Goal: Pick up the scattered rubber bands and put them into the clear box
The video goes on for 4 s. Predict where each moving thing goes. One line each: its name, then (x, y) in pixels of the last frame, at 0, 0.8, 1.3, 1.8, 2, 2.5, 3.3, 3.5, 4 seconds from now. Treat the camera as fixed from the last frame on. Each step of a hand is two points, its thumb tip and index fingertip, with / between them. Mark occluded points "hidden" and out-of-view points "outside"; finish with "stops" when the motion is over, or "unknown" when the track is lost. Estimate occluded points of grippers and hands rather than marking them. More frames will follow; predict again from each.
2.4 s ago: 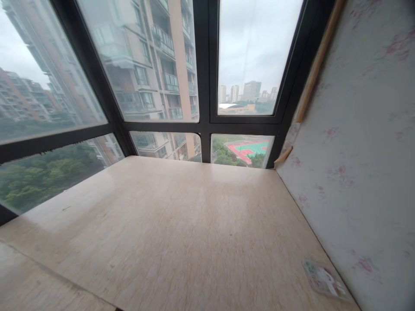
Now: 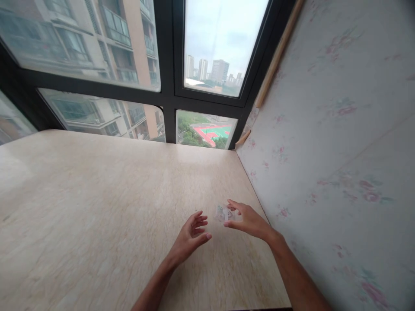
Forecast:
clear plastic box: (227, 215) (151, 205) (152, 204) (158, 203) (159, 204) (158, 207) stops
clear plastic lid: (227, 213) (150, 202) (152, 201) (158, 200) (159, 201) (158, 204) stops
left hand: (208, 234)/(203, 213) (139, 209)/(145, 195) (140, 208)/(147, 194) (148, 209)/(152, 197) (151, 209)/(153, 196) (152, 210)/(156, 198) (149, 212)/(155, 197) stops
right hand: (225, 224)/(225, 199) (156, 212)/(157, 189) (147, 211)/(139, 192) (154, 210)/(150, 188) (153, 212)/(149, 189) (155, 213)/(152, 189) (152, 214)/(152, 188) (152, 215)/(151, 189) (153, 215)/(149, 192)

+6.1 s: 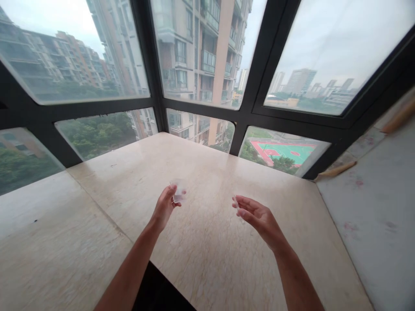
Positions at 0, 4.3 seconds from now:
clear plastic box: (178, 192) (317, 292)
clear plastic lid: (237, 208) (344, 281)
left hand: (177, 186)/(180, 185) (172, 193)/(172, 192)

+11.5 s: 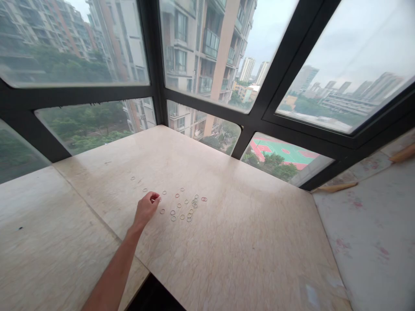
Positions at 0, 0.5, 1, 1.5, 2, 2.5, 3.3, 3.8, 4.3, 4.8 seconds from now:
dark rubber band: hidden hidden hidden (214, 239) (213, 255) stops
left hand: (160, 198)/(159, 198) (189, 205)/(189, 199) (201, 210)/(202, 210) (215, 235)/(216, 234) (189, 233)/(189, 243) (192, 218)/(191, 220) (198, 252)/(204, 243) (190, 231)/(190, 229) (207, 197)/(205, 198) (218, 203)/(217, 200)

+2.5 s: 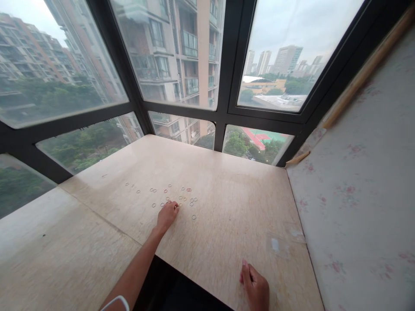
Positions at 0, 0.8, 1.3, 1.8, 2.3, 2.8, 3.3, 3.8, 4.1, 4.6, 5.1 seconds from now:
dark rubber band: hidden hidden hidden hidden hidden hidden (219, 243) (212, 215) (212, 215) (212, 215) hidden
left hand: (177, 206)/(178, 208) (183, 230)/(188, 222) (175, 216)/(176, 215) (189, 188)/(189, 189) (197, 190)/(197, 189) (190, 206)/(192, 205) (178, 205)/(180, 201) (170, 216)/(172, 212) (166, 208)/(168, 204) (172, 208)/(175, 208) (164, 208)/(165, 206)
right hand: (243, 263)/(242, 281) (243, 268)/(244, 287) (241, 270)/(242, 288) (240, 264)/(242, 283) (241, 264)/(242, 282) (242, 271)/(243, 289) (221, 266)/(216, 246) (218, 256)/(211, 251) (206, 228)/(201, 223) (190, 209)/(186, 205) (186, 198)/(186, 199)

